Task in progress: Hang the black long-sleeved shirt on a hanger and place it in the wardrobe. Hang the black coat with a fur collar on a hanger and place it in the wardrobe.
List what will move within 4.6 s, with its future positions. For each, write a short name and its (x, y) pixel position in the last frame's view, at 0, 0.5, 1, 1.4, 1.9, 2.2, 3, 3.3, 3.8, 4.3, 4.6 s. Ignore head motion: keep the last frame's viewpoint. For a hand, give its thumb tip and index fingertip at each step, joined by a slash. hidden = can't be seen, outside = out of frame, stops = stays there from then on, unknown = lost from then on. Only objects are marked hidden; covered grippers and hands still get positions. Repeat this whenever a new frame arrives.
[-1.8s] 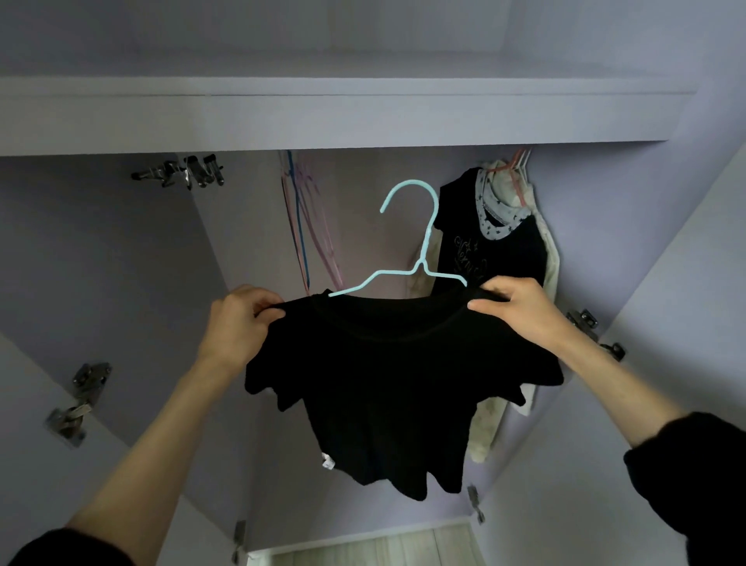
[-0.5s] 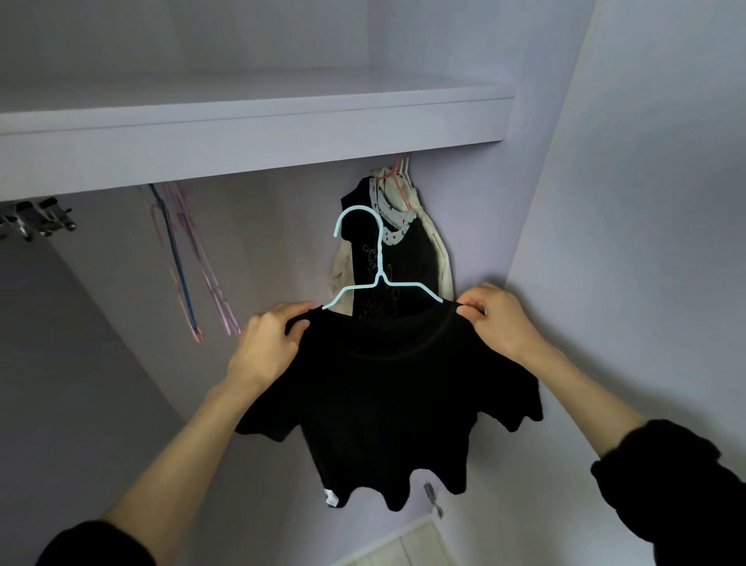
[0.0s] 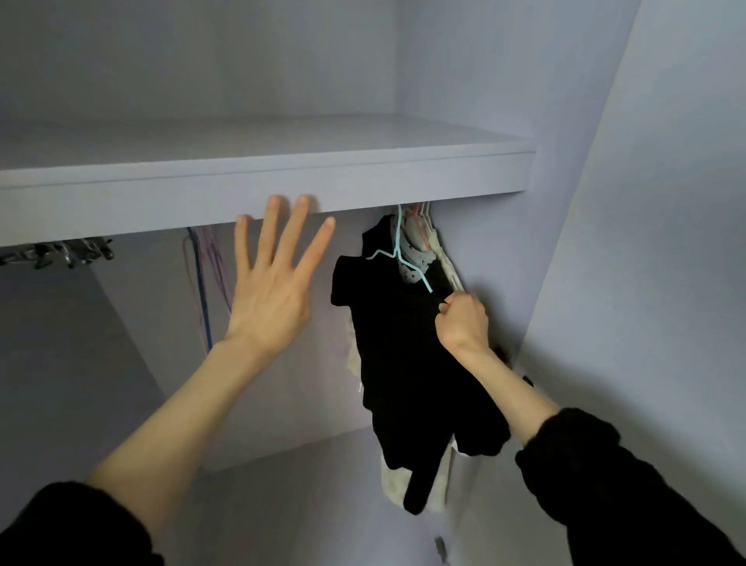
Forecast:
plain black short-sleeved top: (408, 362) (379, 306) (395, 319) (397, 319) (415, 330) stops
light blue hanger: (397, 253) (397, 225) (409, 231) (407, 228) (412, 234) stops
left hand: (274, 280)/(318, 213) (273, 275)/(311, 202) (271, 276)/(310, 202) (334, 305)/(334, 252) outside outside unknown
right hand: (450, 309)/(446, 302) (409, 254)/(410, 253) (420, 269)/(436, 269) (432, 288)/(439, 281) outside unknown

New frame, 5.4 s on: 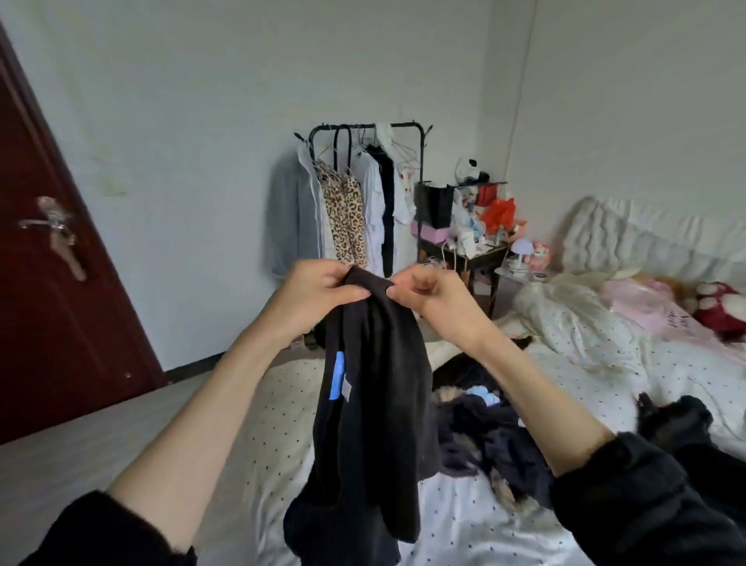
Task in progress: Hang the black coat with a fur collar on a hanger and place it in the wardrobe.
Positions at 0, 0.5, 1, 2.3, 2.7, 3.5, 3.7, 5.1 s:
black shirt with white print and blue label: (367, 408) outside hidden hidden hidden hidden hidden hidden
left hand: (364, 295)/(368, 287) (26, 548)/(29, 556) unknown
right hand: (386, 291)/(388, 293) (8, 404)/outside unknown

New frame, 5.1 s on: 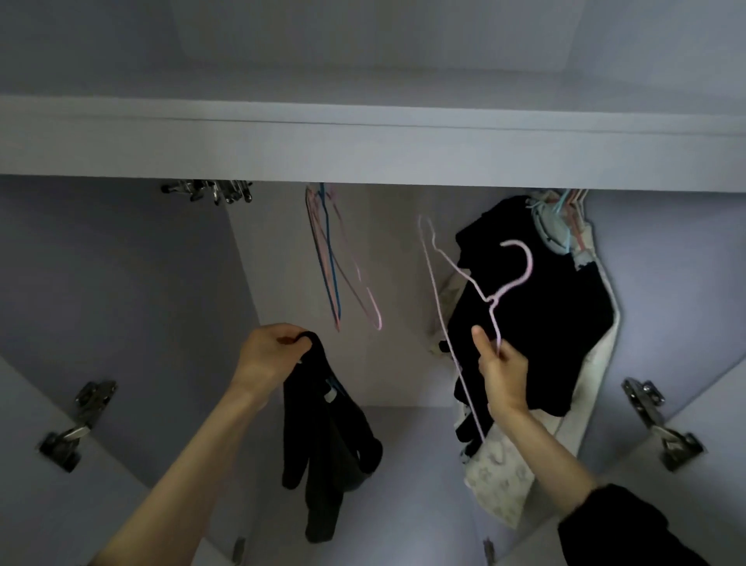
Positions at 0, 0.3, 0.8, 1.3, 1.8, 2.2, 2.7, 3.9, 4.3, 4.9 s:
black shirt with white print and blue label: (326, 432) (341, 446) (367, 492) (383, 488) (393, 441) (373, 470) (360, 481) (335, 455) (391, 482) (474, 494)
pink hanger: (478, 315) (509, 361) (498, 380) (480, 368) (450, 378) (417, 365) (395, 354) (336, 301) (411, 338) (479, 353)
left hand: (304, 340)/(314, 333) (314, 365)/(322, 355) (351, 379)/(353, 388) (376, 383)/(380, 391) (292, 344)/(301, 341) (310, 358)/(315, 365) (304, 378)/(315, 376) (217, 345)/(230, 334) (303, 365)/(314, 354) (387, 384)/(396, 372)
right hand: (473, 329)/(491, 361) (515, 366)/(516, 399) (520, 399)/(530, 410) (503, 394)/(516, 410) (472, 368)/(483, 391) (428, 344)/(451, 366) (400, 325)/(432, 355) (471, 328)/(461, 325) (474, 355)/(468, 366) (546, 359)/(531, 362)

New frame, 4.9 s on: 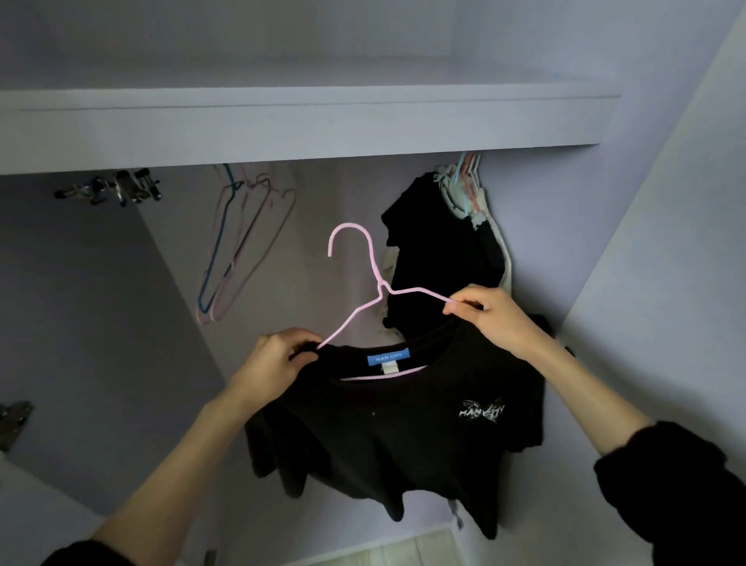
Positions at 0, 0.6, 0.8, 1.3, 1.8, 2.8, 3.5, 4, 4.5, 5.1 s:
black shirt with white print and blue label: (396, 426) (404, 418) (410, 391) (411, 300) (430, 310) (431, 301) stops
pink hanger: (382, 303) (385, 280) (409, 241) (438, 188) (451, 196) (449, 183) stops
left hand: (315, 351)/(323, 340) (308, 297)/(321, 271) (322, 240)/(350, 195) (309, 221)/(340, 147) (304, 219)/(338, 147) (500, 444)/(516, 423) unknown
right hand: (448, 304)/(437, 309) (438, 297)/(430, 297) (445, 273)/(439, 271) (434, 202)/(428, 200) (462, 217)/(466, 227) (570, 480)/(579, 453) unknown

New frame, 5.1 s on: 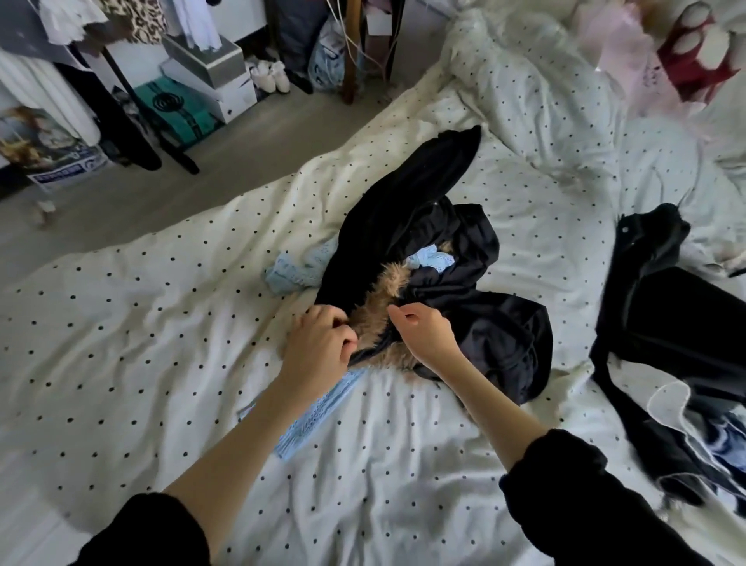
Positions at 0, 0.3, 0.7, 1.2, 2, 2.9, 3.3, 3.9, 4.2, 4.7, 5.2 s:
black coat with fur collar: (455, 321) (458, 328) (463, 374) (650, 387) hidden hidden hidden hidden hidden hidden hidden
left hand: (348, 340)/(351, 342) (400, 390)/(402, 397) (478, 351)/(514, 302) outside unknown
right hand: (388, 307)/(392, 325) (416, 348)/(418, 335) (525, 376)/(506, 352) outside unknown

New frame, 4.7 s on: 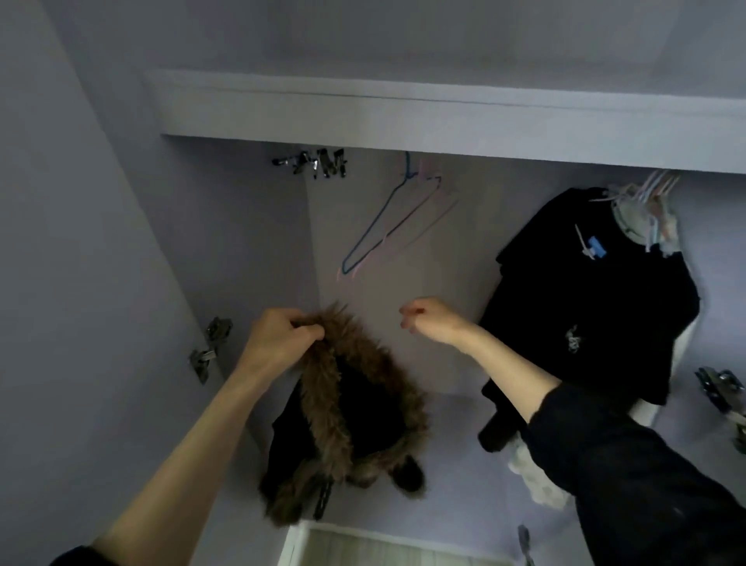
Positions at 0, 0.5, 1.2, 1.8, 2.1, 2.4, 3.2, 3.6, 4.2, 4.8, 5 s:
black coat with fur collar: (344, 414) (319, 392) (348, 383) (384, 465) (426, 492) (470, 482) (528, 465) (508, 452) (519, 478) (459, 457) (468, 445)
second pink hanger: (414, 222) (404, 223) (451, 228) (560, 351) (606, 423) (600, 421) (542, 384) (553, 395) (562, 393) (495, 349) (488, 344)
left hand: (322, 328)/(323, 331) (291, 309)/(290, 308) (318, 309)/(316, 305) (380, 369)/(385, 367) (418, 385)/(426, 380) (451, 376)/(459, 380) (499, 308)/(525, 311) (406, 322)/(421, 323) (487, 389)/(474, 392) (398, 340)/(409, 332) (378, 338)/(398, 330)
right hand: (406, 320)/(399, 319) (385, 228)/(382, 231) (450, 233)/(443, 219) (555, 382)/(565, 418) (620, 418)/(613, 460) (659, 450)/(663, 471) (605, 377)/(619, 425) (590, 362)/(616, 416) (574, 338)/(598, 390) (568, 395)/(561, 399) (580, 369)/(565, 365)

